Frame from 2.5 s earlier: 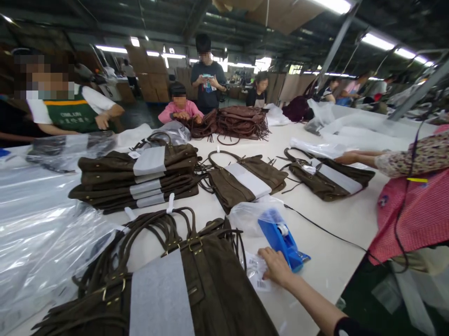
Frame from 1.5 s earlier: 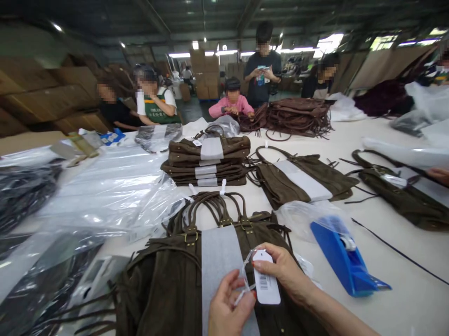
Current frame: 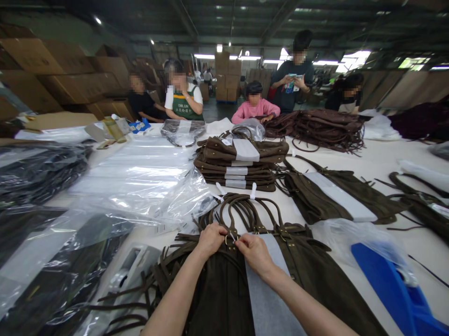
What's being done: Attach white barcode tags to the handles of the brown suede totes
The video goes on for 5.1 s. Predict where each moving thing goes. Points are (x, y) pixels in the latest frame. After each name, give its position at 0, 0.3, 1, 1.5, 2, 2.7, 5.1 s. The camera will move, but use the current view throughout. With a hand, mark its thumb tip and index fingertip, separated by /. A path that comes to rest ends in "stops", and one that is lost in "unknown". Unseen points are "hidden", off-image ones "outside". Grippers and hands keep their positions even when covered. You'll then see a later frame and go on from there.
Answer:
white barcode tag with ribbon loop: (280, 276) (273, 269) (249, 283) (240, 278) (230, 264) (225, 258) hidden
left hand: (224, 238)/(229, 237) (226, 239)/(234, 233) (217, 238)/(219, 240) (224, 231)/(225, 233) (220, 250)/(218, 254) (236, 294)/(236, 275) (183, 223)/(176, 216)
right hand: (237, 240)/(237, 248) (235, 238)/(233, 243) (239, 253)/(232, 245) (233, 257)/(234, 242) (228, 263)/(230, 259) (225, 259)/(225, 255) unknown

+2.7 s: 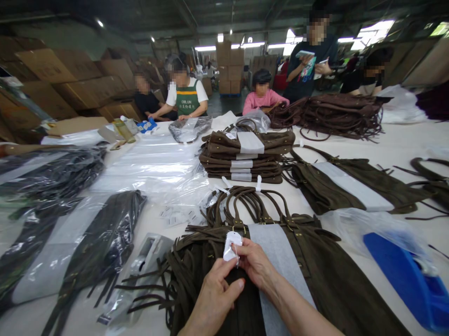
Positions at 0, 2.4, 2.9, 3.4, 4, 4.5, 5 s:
white barcode tag with ribbon loop: (232, 246) hidden hidden hidden (237, 277) stops
small white barcode tag: hidden hidden (180, 213) (180, 206) (180, 214) (248, 223) (277, 255)
left hand: (242, 278)/(242, 261) (191, 216)/(185, 209) (183, 212)/(184, 213) (176, 206)/(178, 208) (179, 216)/(182, 206) (206, 232)/(213, 239) (233, 258)/(230, 272)

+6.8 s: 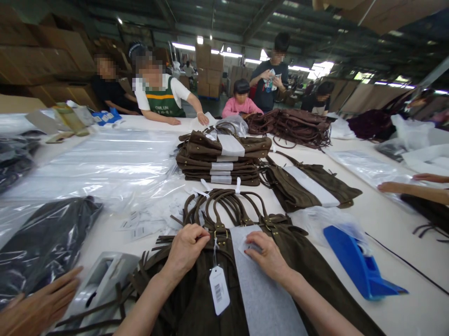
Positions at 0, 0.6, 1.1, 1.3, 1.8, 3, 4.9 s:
brown suede tote with white paper band: (258, 285) (258, 285) (258, 285) (258, 285) (258, 285) (258, 285) outside
white barcode tag with ribbon loop: (219, 289) (219, 289) (219, 289) (219, 289) (219, 289) (219, 289) (238, 317)
small white barcode tag: (251, 247) (240, 246) (236, 247) hidden hidden hidden (284, 282)
left hand: (207, 235)/(208, 240) (230, 239)/(232, 243) (231, 244)/(235, 248) (230, 243)/(233, 248) (230, 243)/(235, 247) (226, 247)/(229, 254) outside
right hand: (248, 250)/(246, 244) (245, 245)/(242, 249) (238, 242)/(239, 243) (237, 239)/(237, 239) (236, 237)/(235, 240) (233, 245)/(233, 250) outside

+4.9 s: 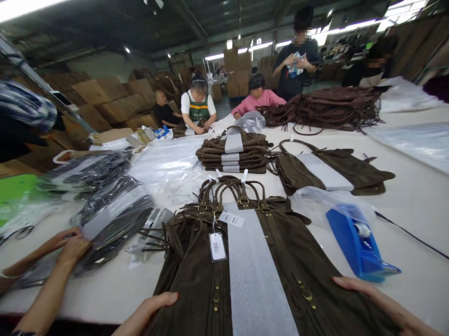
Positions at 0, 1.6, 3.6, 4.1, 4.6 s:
brown suede tote with white paper band: (254, 275) (231, 141) stops
white barcode tag with ribbon loop: (217, 246) (220, 139) stops
white barcode tag with ribbon loop: hidden hidden (304, 236) (315, 237) (261, 235)
left hand: (176, 293)/(178, 307) (182, 161)/(180, 162) unknown
right hand: (330, 280)/(329, 295) (277, 149)/(278, 152) (305, 238)/(307, 228) (308, 230)/(303, 224) (250, 220)/(251, 223)

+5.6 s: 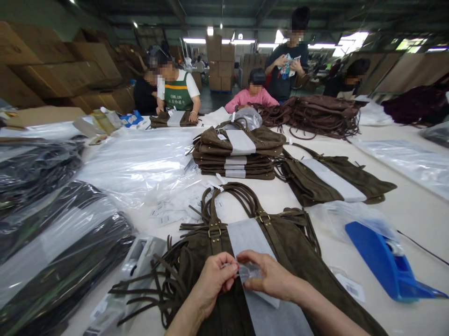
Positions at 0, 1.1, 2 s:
left hand: (240, 263)/(236, 270) (216, 231)/(210, 232) (214, 231)/(207, 233)
right hand: (249, 287)/(238, 262) (227, 235)/(229, 242) (231, 231)/(232, 239)

